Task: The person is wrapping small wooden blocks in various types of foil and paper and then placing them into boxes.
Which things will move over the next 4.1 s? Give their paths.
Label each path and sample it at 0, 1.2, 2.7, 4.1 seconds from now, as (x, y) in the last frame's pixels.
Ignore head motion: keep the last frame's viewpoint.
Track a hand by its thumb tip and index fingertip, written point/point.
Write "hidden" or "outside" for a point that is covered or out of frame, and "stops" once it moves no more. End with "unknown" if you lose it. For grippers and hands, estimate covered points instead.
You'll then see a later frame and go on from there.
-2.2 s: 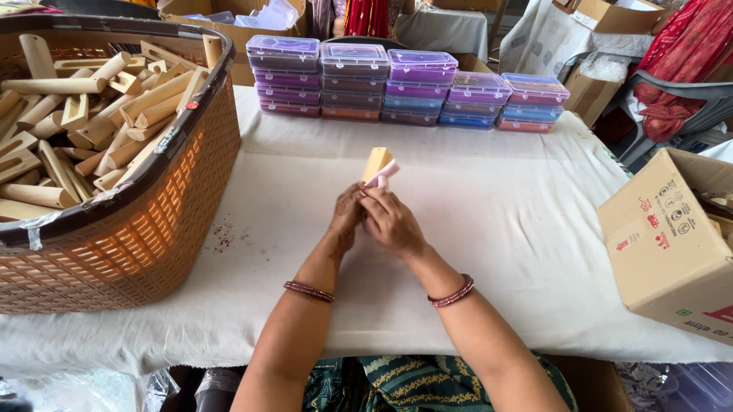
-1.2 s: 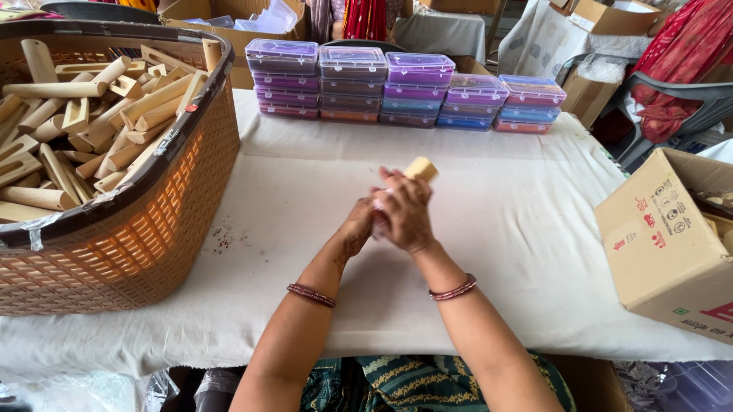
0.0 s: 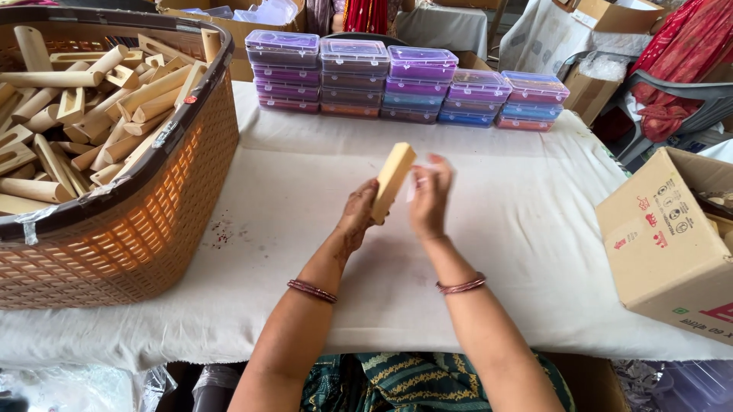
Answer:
light wooden block: (392, 182) (353, 175) (393, 209) (382, 211)
pink cloth: (413, 187) (388, 203) (419, 192) (404, 198)
left hand: (374, 181)/(386, 179) (355, 170)/(319, 153) (383, 233)/(363, 208) (381, 233)/(361, 210)
right hand: (416, 176)/(416, 171) (377, 202)/(374, 182) (425, 193)/(432, 188) (398, 196)/(407, 190)

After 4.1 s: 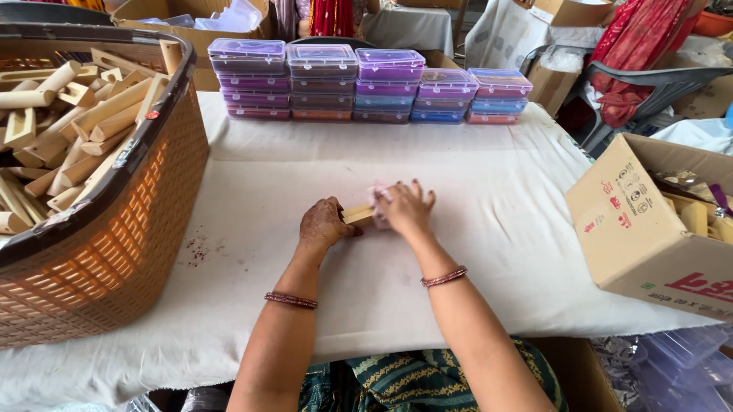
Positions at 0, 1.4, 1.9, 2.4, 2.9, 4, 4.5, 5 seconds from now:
light wooden block: (361, 214) (355, 225) (355, 225) (356, 220) (358, 219) (339, 229) (394, 191) (400, 200)
pink cloth: (381, 199) (438, 199) stops
brown and silver foil sheet: hidden hidden (629, 183) (657, 180) (681, 165) (351, 211) (350, 221) (337, 225)
left hand: (361, 236)/(340, 214) (348, 244)/(326, 230) (347, 244)/(325, 228) (347, 240)/(326, 228) (349, 238)/(329, 225) (299, 188)/(310, 187) (305, 196)/(314, 196) (296, 189)/(306, 188)
right hand: (376, 198)/(384, 191) (645, 198)/(644, 194) (643, 201)/(635, 188) (677, 168)/(677, 162) (714, 100)/(718, 91) (381, 192)/(371, 178) (395, 211)/(406, 195) (350, 244)/(345, 234)

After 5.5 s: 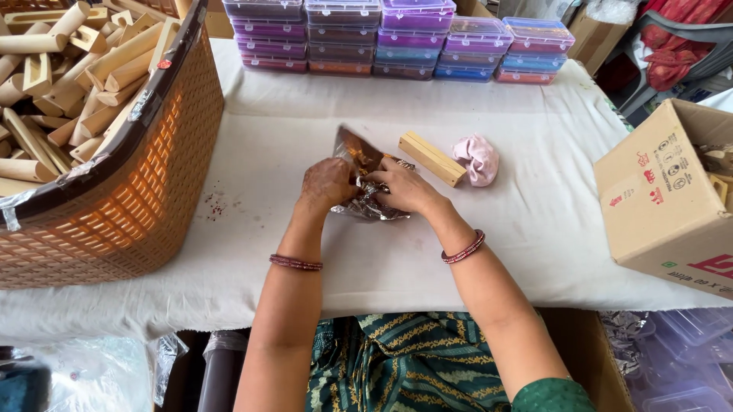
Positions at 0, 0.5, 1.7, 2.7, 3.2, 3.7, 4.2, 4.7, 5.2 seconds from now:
light wooden block: (432, 159) (417, 151) (374, 188) hidden hidden hidden hidden hidden hidden
brown and silver foil sheet: (366, 177) (371, 183) (371, 199) (369, 174) (364, 168) (370, 171) (371, 182) (370, 185) (378, 186)
left hand: (358, 194)/(352, 182) (366, 193)/(347, 187) (346, 217)/(353, 169) (372, 208)/(360, 185) (353, 180)/(350, 176) (358, 178)/(350, 174) (355, 180)/(348, 170) (354, 180)/(349, 173) (371, 192)/(370, 185)
right hand: (378, 199)/(365, 179) (407, 163)/(412, 142) (392, 197)/(382, 176) (386, 191)/(385, 182) (395, 185)/(394, 177) (393, 183)/(397, 177) (393, 173)/(397, 162) (380, 208)/(381, 180) (383, 209)/(382, 182)

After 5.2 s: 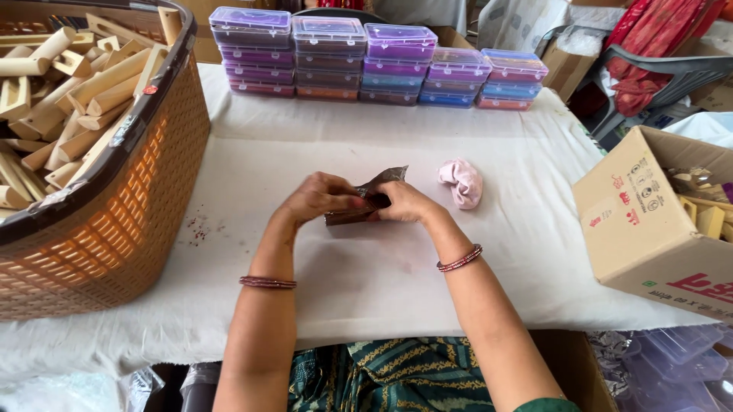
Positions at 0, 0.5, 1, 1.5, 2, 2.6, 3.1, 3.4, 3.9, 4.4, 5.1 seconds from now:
left hand: (359, 206)/(357, 199) (362, 226)/(361, 197) (362, 226)/(358, 200) (366, 208)/(357, 201) (358, 200)/(358, 191) (355, 207)/(356, 202) (361, 207)/(354, 200) (365, 235)/(358, 204) (361, 233)/(354, 204) (356, 217)/(348, 200) (361, 203)/(348, 201)
right hand: (370, 222)/(369, 197) (376, 219)/(371, 197) (384, 176)/(372, 187) (387, 195)/(381, 188) (392, 196)/(381, 193) (375, 219)/(375, 201) (388, 229)/(381, 205) (390, 228)/(378, 202) (386, 229)/(376, 209) (385, 217)/(380, 199) (372, 218)/(371, 204)

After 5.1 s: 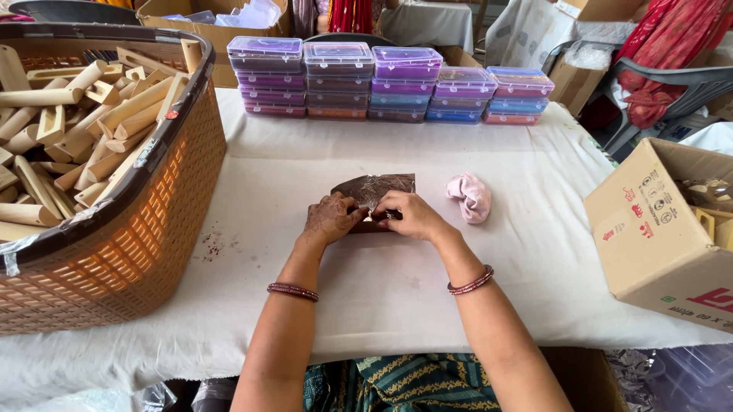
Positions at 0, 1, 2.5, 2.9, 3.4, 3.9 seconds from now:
brown and silver foil sheet: (373, 203) (383, 211) (379, 212) (377, 219) (382, 217) (380, 209)
left hand: (367, 212)/(355, 210) (366, 212)/(363, 210) (363, 217)/(350, 203) (362, 216)/(350, 208) (361, 229)/(358, 208) (357, 210)/(356, 207)
right hand: (377, 227)/(376, 213) (401, 181)/(411, 177) (400, 207)/(402, 201) (405, 209)/(400, 204) (413, 221)/(400, 204) (405, 204)/(401, 199)

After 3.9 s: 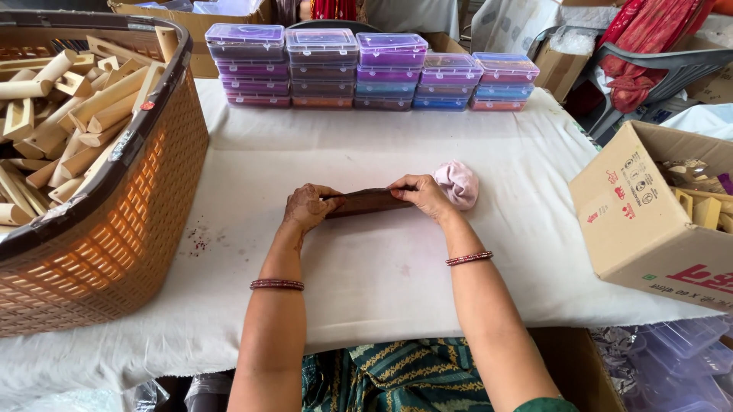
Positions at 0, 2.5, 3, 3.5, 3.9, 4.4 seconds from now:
brown and silver foil sheet: (366, 201) (422, 218) (443, 247) (428, 238) stops
clear plastic box: hidden hidden (414, 188) (398, 189) (393, 194) (399, 173)
left hand: (343, 203)/(342, 199) (402, 218)/(401, 209) (414, 251)/(416, 237) (397, 246)/(398, 232) (403, 248)/(403, 233) (404, 246)/(404, 233)
right hand: (391, 195)/(388, 191) (715, 296)/outside (425, 214)/(419, 161) (413, 183)/(404, 172) (420, 228)/(412, 189) (418, 206)/(410, 187)

